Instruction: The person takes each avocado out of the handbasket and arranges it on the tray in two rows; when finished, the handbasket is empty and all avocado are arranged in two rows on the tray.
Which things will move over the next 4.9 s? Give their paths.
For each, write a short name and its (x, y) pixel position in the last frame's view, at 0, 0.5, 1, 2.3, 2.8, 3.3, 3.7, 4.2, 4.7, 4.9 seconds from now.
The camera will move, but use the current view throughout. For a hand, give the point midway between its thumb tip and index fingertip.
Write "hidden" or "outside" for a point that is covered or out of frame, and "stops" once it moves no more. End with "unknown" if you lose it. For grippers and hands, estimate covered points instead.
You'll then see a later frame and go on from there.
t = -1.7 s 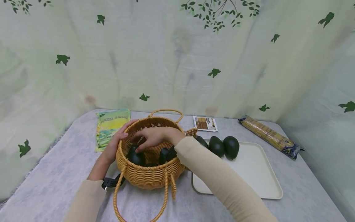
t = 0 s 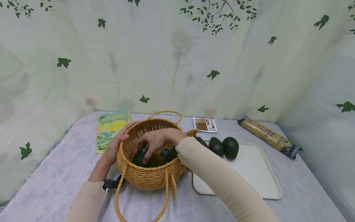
dark green avocado: (141, 157) (142, 148) (148, 143) (161, 144) (171, 143) (182, 144) (189, 145) stops
right hand: (134, 157) (135, 145) (140, 139) (155, 138) (165, 136) (177, 137) (185, 138) (188, 139) (183, 144) (184, 144)

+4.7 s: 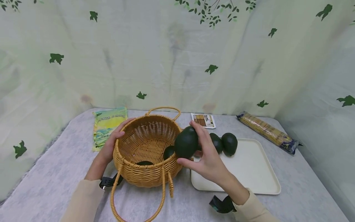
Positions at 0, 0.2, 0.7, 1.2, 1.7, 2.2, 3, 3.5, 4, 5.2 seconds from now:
dark green avocado: (186, 143) (188, 144) (194, 150) (200, 162) (201, 169) (200, 173) (207, 172) (202, 173) (204, 175) (200, 172)
right hand: (180, 141) (181, 142) (186, 149) (191, 160) (193, 166) (191, 171) (194, 170) (192, 169) (196, 175) (199, 171)

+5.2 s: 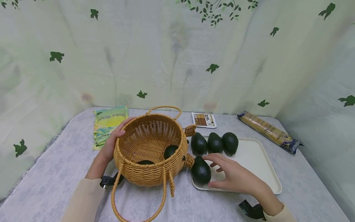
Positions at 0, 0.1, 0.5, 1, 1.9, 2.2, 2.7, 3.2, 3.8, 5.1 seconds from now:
right hand: (199, 171) (199, 170) (198, 159) (191, 151) (176, 141) (173, 139) (163, 136) (155, 137) (146, 141) (138, 145)

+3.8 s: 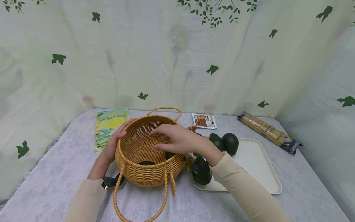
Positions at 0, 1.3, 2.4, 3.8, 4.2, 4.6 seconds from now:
dark green avocado: (147, 163) (147, 163) (147, 163) (143, 157) (146, 155) (148, 154)
right hand: (147, 141) (139, 145) (140, 156) (137, 156) (138, 151) (140, 152)

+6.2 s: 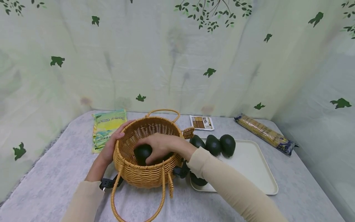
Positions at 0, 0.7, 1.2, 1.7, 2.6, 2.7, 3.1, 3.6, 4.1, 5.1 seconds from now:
dark green avocado: (143, 154) (145, 145) (147, 145) (151, 142) (163, 147) (166, 146) (173, 147) (180, 148) (183, 150) (208, 164)
right hand: (135, 154) (135, 146) (138, 146) (144, 143) (158, 150) (160, 150) (166, 151) (172, 149) (174, 150) (197, 162)

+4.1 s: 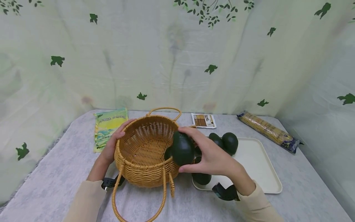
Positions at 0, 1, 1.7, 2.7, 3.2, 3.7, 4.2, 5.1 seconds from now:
dark green avocado: (183, 149) (209, 164) (219, 166) (220, 169) (219, 169) (219, 168) (218, 167) (217, 165)
right hand: (174, 149) (198, 161) (208, 164) (209, 167) (209, 169) (208, 168) (208, 165) (204, 163)

